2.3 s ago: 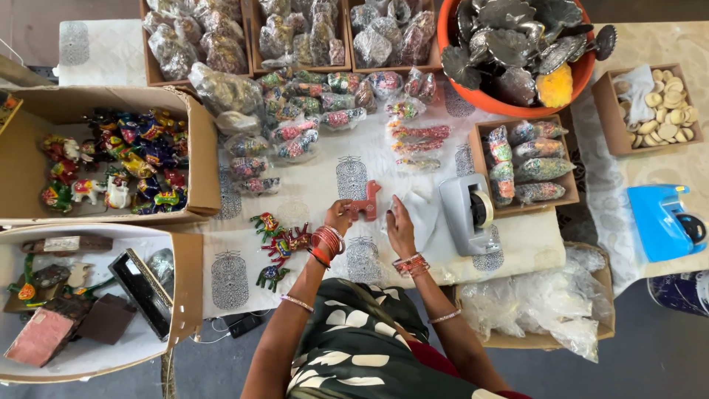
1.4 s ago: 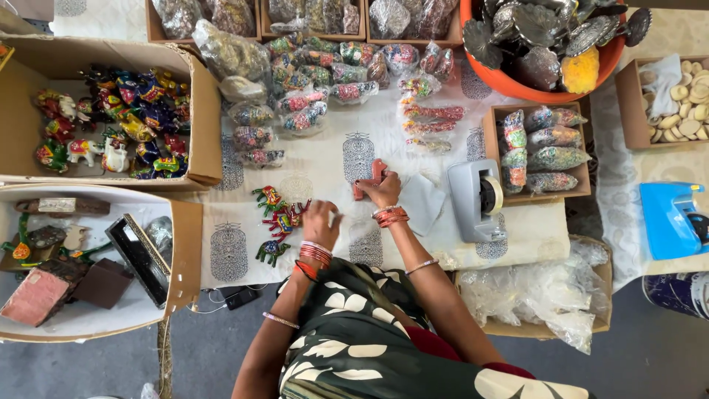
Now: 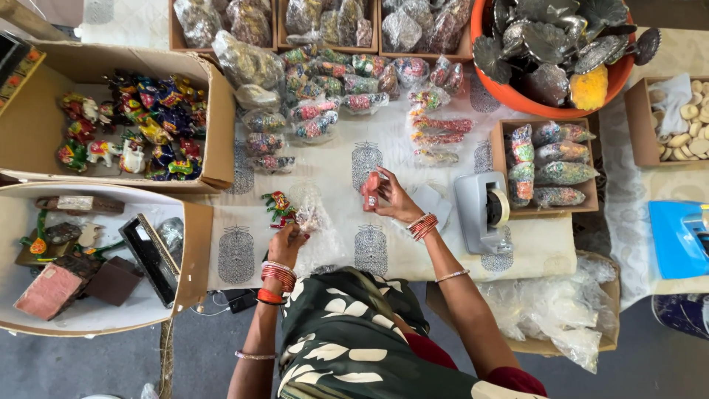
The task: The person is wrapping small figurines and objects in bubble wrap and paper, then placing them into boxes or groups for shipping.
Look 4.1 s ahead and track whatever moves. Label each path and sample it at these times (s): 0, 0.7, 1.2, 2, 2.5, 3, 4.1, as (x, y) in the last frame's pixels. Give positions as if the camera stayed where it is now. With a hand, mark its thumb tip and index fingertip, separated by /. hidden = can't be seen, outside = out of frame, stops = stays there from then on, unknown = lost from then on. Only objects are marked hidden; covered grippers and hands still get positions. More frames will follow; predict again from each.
clear bubble wrap sheet: (316, 219) (342, 190) (336, 232) (360, 200) (363, 183) (364, 194) (357, 188)
left hand: (305, 237)/(300, 232) (340, 218)/(345, 214) (348, 197)/(347, 184) (342, 181)/(341, 179) (355, 152)/(352, 148) (378, 151)/(377, 123) (333, 186)/(327, 189)
right hand: (374, 213)/(378, 166) (346, 231)/(334, 183) (365, 208)/(361, 197) (387, 191)/(392, 188) (393, 196)/(395, 190) (374, 208)/(375, 209) (392, 210)/(395, 207)

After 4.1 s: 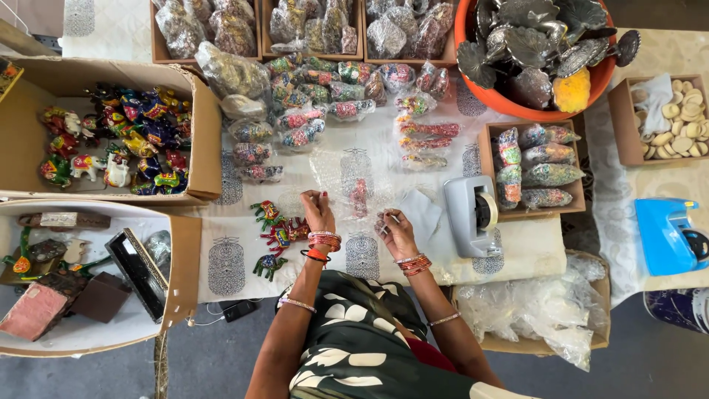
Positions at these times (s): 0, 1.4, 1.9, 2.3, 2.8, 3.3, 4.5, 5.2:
pink animal figurine: (359, 197) (359, 197) (355, 191) (355, 195) (340, 205) (348, 219) (312, 204) (327, 192)
clear bubble wrap sheet: (349, 194) (356, 195) (354, 188) (353, 188) (329, 204) (340, 209) (328, 198) (336, 188)
left hand: (324, 193)/(318, 196) (340, 185)/(336, 192) (346, 189)/(336, 183) (348, 197)/(344, 195) (337, 217)/(340, 205) (319, 210)/(344, 201) (317, 207)/(306, 190) (345, 203)/(341, 184)
right hand: (385, 216)/(387, 212) (370, 185)/(372, 187) (364, 183)/(366, 183) (362, 187)/(362, 184) (354, 195)/(355, 198) (361, 204)/(364, 205) (352, 220)/(388, 183) (333, 232)/(353, 190)

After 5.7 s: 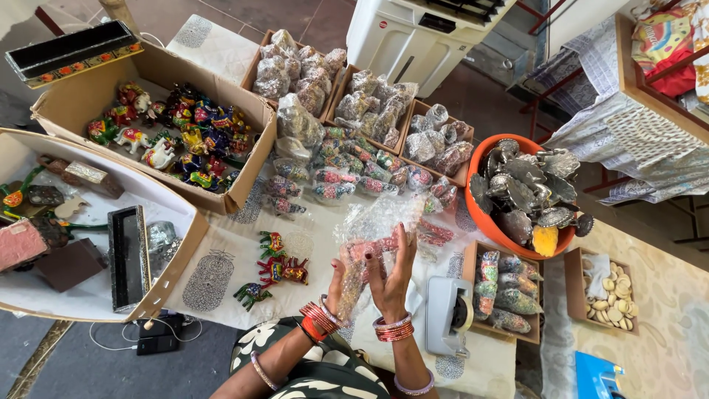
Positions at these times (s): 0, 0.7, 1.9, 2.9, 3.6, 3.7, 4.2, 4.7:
pink animal figurine: (371, 249) (381, 250) (347, 253) (346, 280) (329, 290) (331, 288) (349, 271) (367, 276)
clear bubble wrap sheet: (371, 238) (381, 234) (364, 269) (371, 273) (352, 284) (349, 282) (352, 271) (370, 284)
left hand: (333, 259)/(365, 248) (360, 272)/(363, 247) (326, 261)/(346, 249) (342, 266)/(359, 265) (322, 276)/(334, 281) (324, 274)/(337, 277) (334, 259)/(345, 258) (350, 269)/(362, 259)
right hand: (370, 255)/(403, 226) (375, 255)/(406, 226) (407, 262)/(410, 249) (397, 257)/(402, 234) (379, 263)/(384, 261) (381, 267)/(381, 264) (380, 273)/(372, 269) (379, 293)/(378, 265)

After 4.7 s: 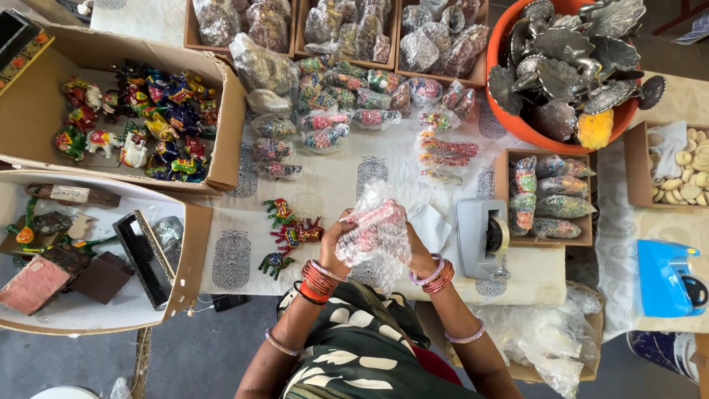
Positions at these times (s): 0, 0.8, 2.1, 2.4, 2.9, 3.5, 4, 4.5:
clear bubble wrap sheet: (374, 235) (399, 211) (376, 230) (378, 233) (374, 237) (377, 238) (373, 228) (374, 237)
left hand: (349, 225)/(361, 210) (369, 235)/(357, 196) (371, 214)/(372, 213) (383, 216)/(381, 208) (361, 247)/(349, 228) (359, 246)/(352, 233) (359, 221)/(364, 199) (357, 223)/(362, 215)
right hand: (384, 244)/(380, 211) (403, 232)/(383, 225) (402, 229)/(401, 220) (382, 238)/(390, 220) (401, 228)/(400, 221) (407, 232)/(405, 227) (388, 223)/(384, 206) (394, 224)/(386, 216)

